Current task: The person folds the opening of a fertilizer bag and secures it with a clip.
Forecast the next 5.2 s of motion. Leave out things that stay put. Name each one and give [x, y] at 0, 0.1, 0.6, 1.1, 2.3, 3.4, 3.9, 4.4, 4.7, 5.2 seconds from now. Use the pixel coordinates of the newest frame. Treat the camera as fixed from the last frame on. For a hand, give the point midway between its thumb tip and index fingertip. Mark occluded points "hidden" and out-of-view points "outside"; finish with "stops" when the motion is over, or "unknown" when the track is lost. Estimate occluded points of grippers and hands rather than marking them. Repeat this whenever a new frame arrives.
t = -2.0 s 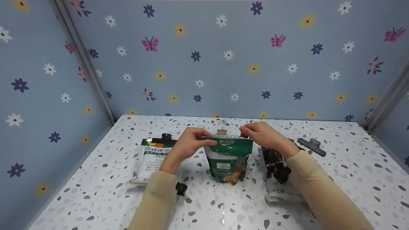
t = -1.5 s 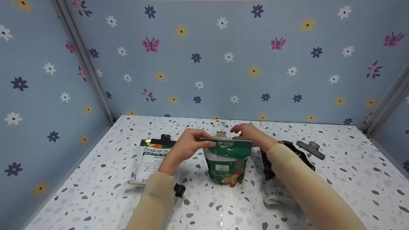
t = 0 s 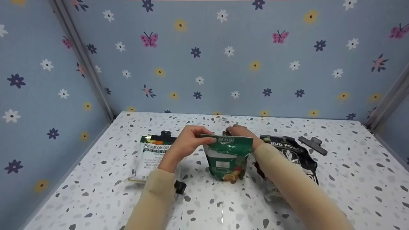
left hand: [210, 136] [210, 136] [210, 136] [210, 137] [212, 138] [212, 141] [212, 141] [208, 143] [208, 149] [210, 157]
right hand: [221, 135] [220, 134] [220, 135] [224, 130] [230, 120] [222, 129] [225, 126] [239, 135] [240, 148] [236, 159]

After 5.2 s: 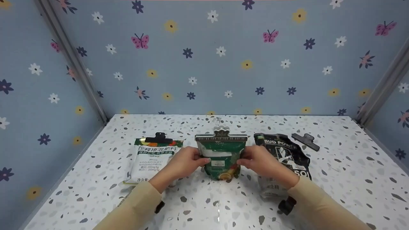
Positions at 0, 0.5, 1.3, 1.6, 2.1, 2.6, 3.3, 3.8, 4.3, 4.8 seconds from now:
green fertilizer pouch: [220, 158] [223, 158] [218, 164] [218, 166] [209, 162] stops
wide metal clip: [221, 137] [221, 133] [218, 143] stops
left hand: [205, 157] [205, 156] [202, 155] [203, 157] [213, 152] [256, 145] [259, 137] [256, 134] [256, 130] [258, 127]
right hand: [231, 158] [233, 160] [228, 161] [229, 160] [253, 148] [296, 139] [291, 145] [295, 146] [301, 145] [303, 140]

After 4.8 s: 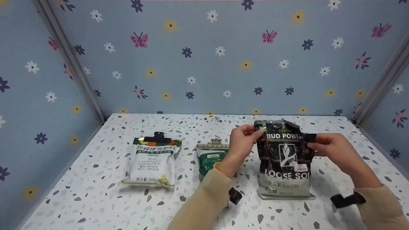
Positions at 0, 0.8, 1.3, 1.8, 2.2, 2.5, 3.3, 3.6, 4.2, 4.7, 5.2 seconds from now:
left hand: [257, 126] [263, 126] [265, 125] [283, 117] [291, 120] [291, 120] [294, 125] stops
right hand: [301, 140] [309, 141] [305, 136] [291, 124] [289, 126] [292, 131] [301, 144] [302, 140] [298, 128] [301, 133] [301, 131]

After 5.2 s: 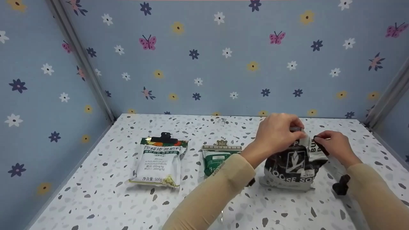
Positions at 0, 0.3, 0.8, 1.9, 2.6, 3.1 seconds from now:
black plastic clip: [321, 144] [321, 143] [326, 139] [311, 144] [308, 138] [303, 136]
left hand: [300, 129] [300, 129] [300, 129] [299, 126] [267, 139] [263, 146]
right hand: [310, 134] [314, 132] [322, 128] [311, 132] [307, 147] [303, 152]

